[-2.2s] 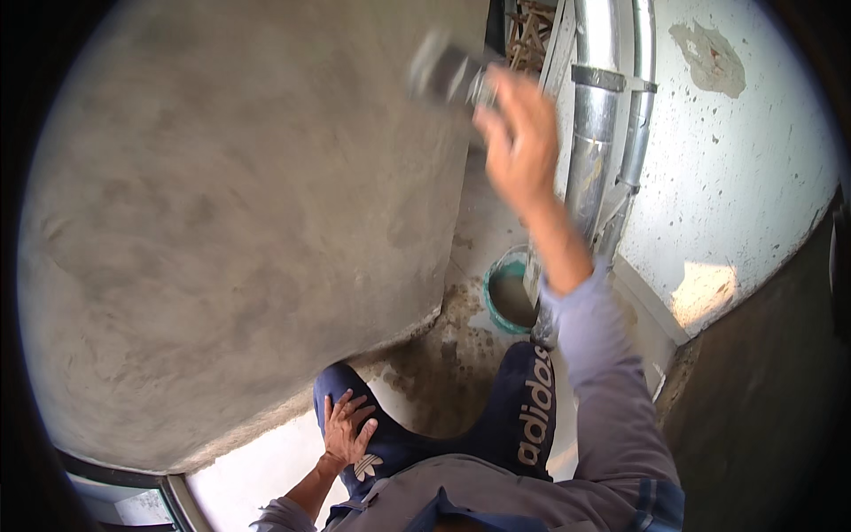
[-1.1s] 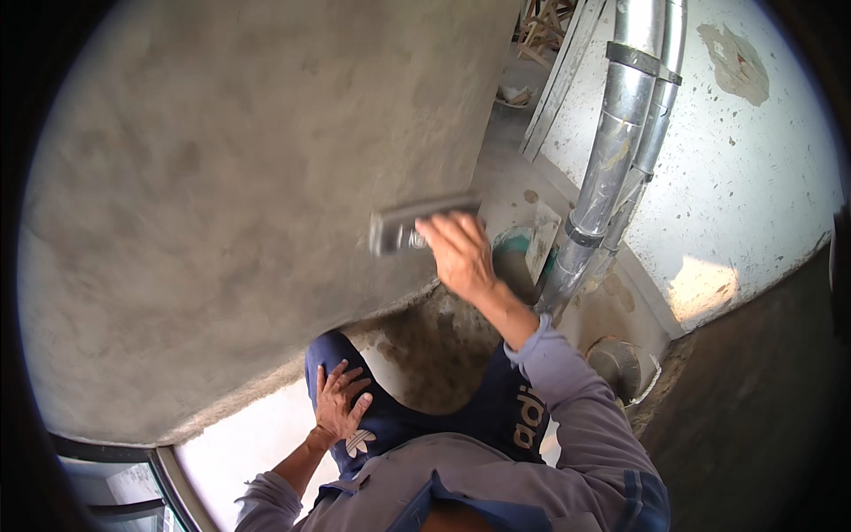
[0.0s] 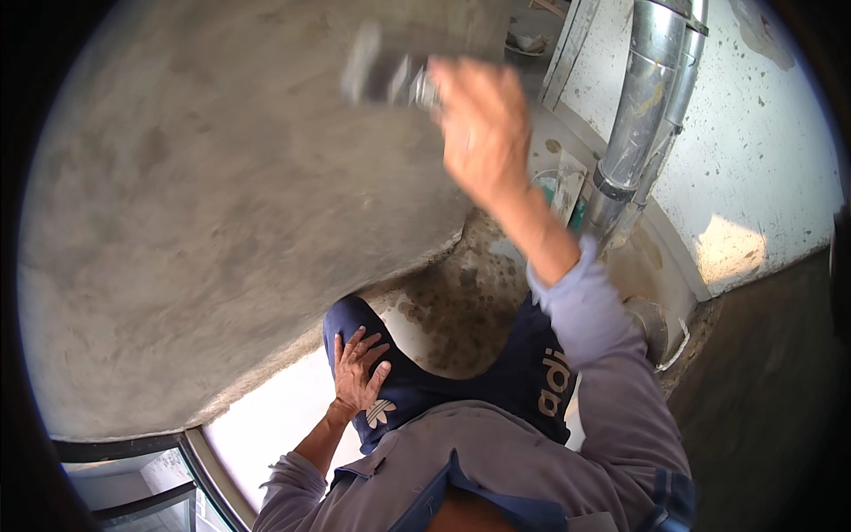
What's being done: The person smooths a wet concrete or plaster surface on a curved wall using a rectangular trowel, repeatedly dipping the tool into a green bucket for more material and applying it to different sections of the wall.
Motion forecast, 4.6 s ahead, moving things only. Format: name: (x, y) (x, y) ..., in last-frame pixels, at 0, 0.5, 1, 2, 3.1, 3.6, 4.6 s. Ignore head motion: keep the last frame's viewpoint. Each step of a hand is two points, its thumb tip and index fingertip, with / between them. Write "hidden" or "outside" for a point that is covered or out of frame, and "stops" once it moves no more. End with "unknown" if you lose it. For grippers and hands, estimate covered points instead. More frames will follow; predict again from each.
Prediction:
dark rectangular sponge float trowel: (419, 77) (542, 46) (505, 29) (471, 146) (493, 112) (456, 164) (467, 136)
left hand: (392, 363)/(386, 347) (390, 364)/(385, 347) (389, 365)/(384, 348) (392, 364)/(385, 348) (176, 243)/(110, 221) (179, 222)/(105, 196) (176, 231)/(101, 201)
right hand: (445, 112)/(435, 80) (549, 48)/(551, 25) (504, 10)/outside (483, 164)/(472, 142) (502, 107)/(504, 80) (459, 144)/(455, 128) (473, 156)/(471, 136)

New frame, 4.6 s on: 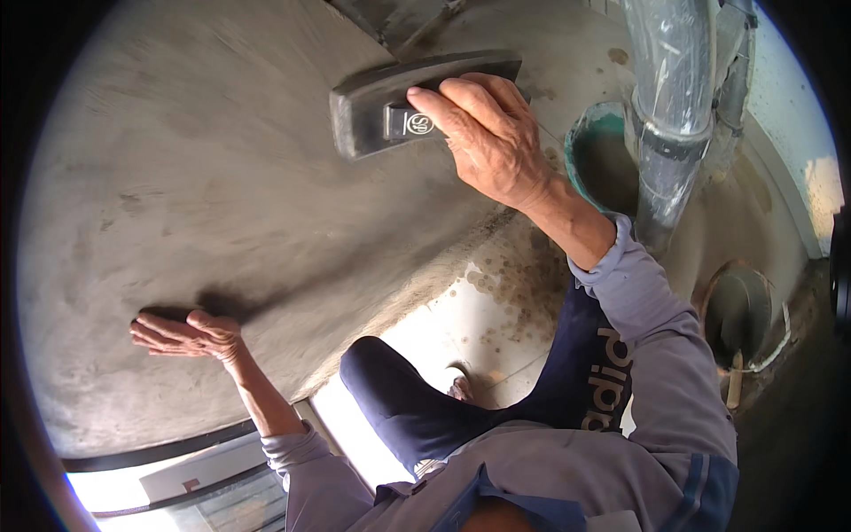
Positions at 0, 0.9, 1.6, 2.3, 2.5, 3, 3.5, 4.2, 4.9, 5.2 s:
dark rectangular sponge float trowel: (420, 106) (617, 147) (626, 155) (489, 110) (455, 86) (456, 92) (474, 99) (463, 98) (482, 172) (478, 86)
left hand: (188, 316)/(137, 315) (517, 379)/(519, 363) (495, 391)/(508, 374) (498, 386)/(510, 368) (498, 388)/(512, 370) (498, 388)/(516, 373) stops
right hand: (444, 126)/(421, 106) (630, 143)/(625, 142) (640, 162)/(641, 156) (481, 139)/(524, 99) (461, 115)/(489, 73) (466, 137)/(494, 104) (475, 143)/(508, 109) (466, 136)/(500, 101) (475, 179)/(515, 151) (478, 126)/(515, 90)

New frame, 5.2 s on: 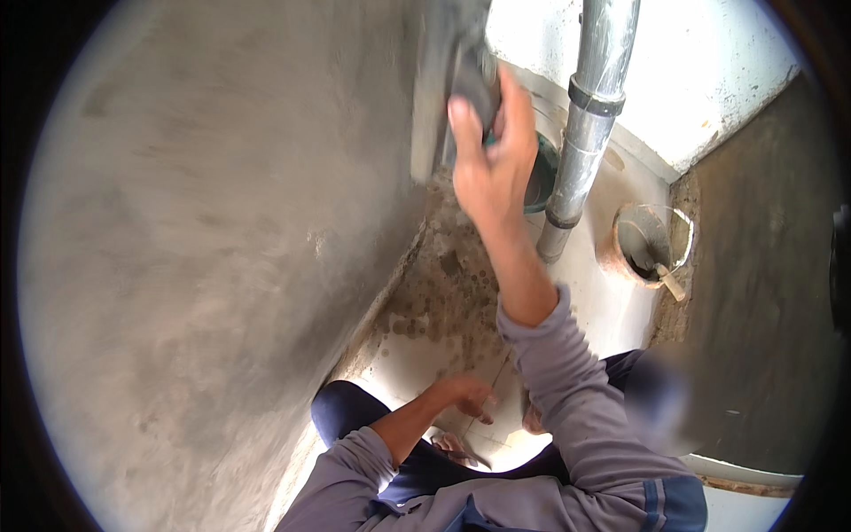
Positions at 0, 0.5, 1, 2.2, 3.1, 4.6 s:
dark rectangular sponge float trowel: (452, 86) (447, 150) (436, 194) (442, 224) (362, 145) (409, 135)
left hand: (486, 425)/(491, 402) (483, 428)/(486, 402) (484, 427)/(489, 404) (480, 436)/(469, 415) unknown
right hand: (453, 123)/(484, 89) (446, 173)/(475, 140) (435, 198)/(461, 166) (447, 223)/(475, 198) (372, 193)/(395, 141) (398, 110)/(383, 95)

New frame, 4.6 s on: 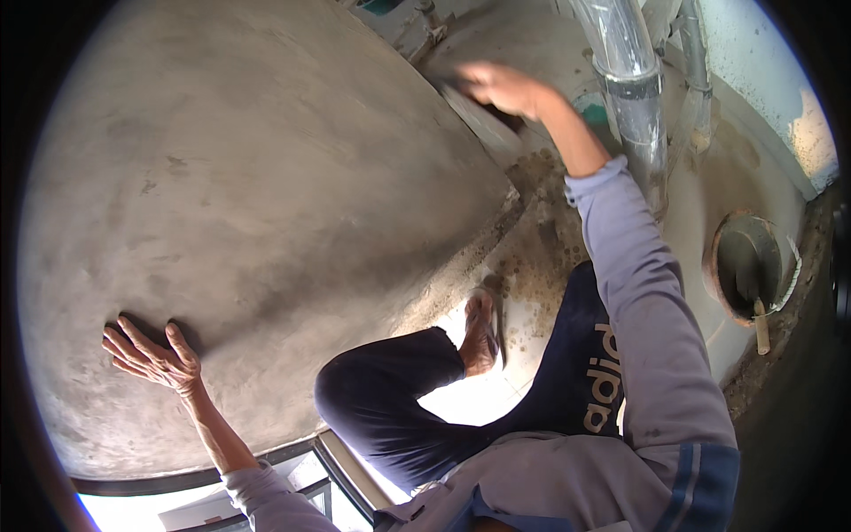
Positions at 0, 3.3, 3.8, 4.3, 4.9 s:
dark rectangular sponge float trowel: (481, 117) (734, 290) (547, 213) (428, 172) (462, 189)
right hand: (462, 98)/(458, 81) (754, 292)/(745, 284) (557, 237)/(565, 184) (448, 198)/(447, 161) (470, 208)/(472, 173)

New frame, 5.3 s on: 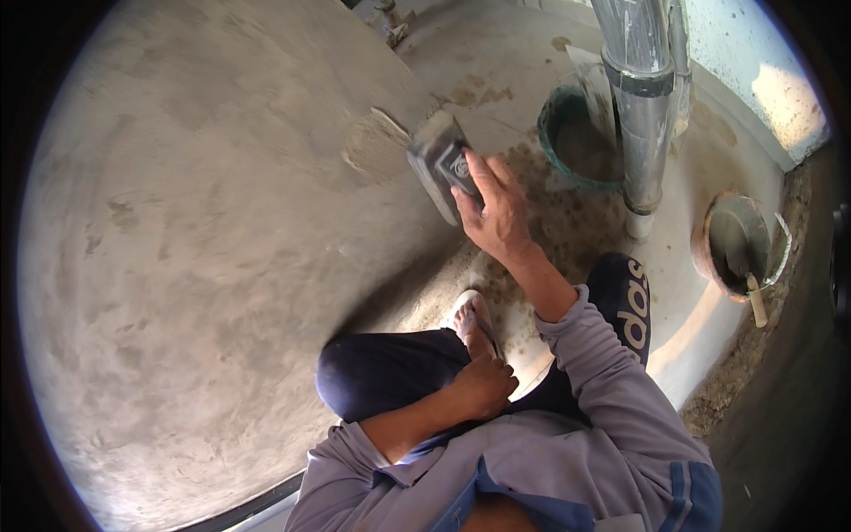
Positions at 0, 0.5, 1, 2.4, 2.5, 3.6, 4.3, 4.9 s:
dark rectangular sponge float trowel: (448, 166) (452, 175) (386, 163) (460, 191) (453, 179) (380, 130) (336, 87) (170, 23)
left hand: (503, 407)/(504, 388) (504, 402)/(505, 384) (511, 395)/(509, 383) (149, 434)/(112, 440) (156, 431)/(117, 435) unknown
right hand: (468, 196)/(475, 161) (469, 202)/(476, 162) (403, 207)/(404, 155) (468, 180)/(481, 163) (462, 167)/(475, 152) (384, 111)/(406, 78) (342, 104)/(351, 43) outside

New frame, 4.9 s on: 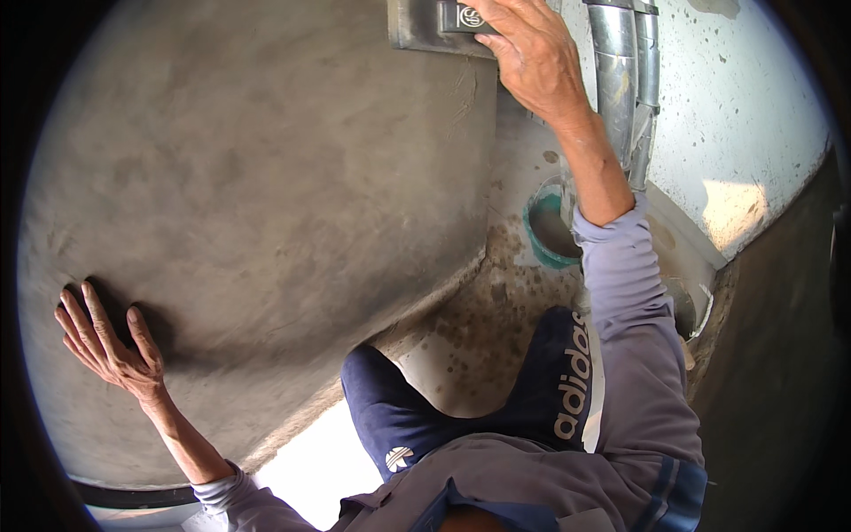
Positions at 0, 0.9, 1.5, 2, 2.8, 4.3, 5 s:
dark rectangular sponge float trowel: (455, 20) (471, 202) (442, 129) (463, 173) (441, 85) (489, 213) (483, 239)
right hand: (489, 40)/(476, 5) (489, 216)/(468, 208) (472, 136)/(447, 125) (465, 198)/(483, 169) (485, 97)/(466, 74) (497, 229)/(493, 208) (491, 240)/(474, 229)

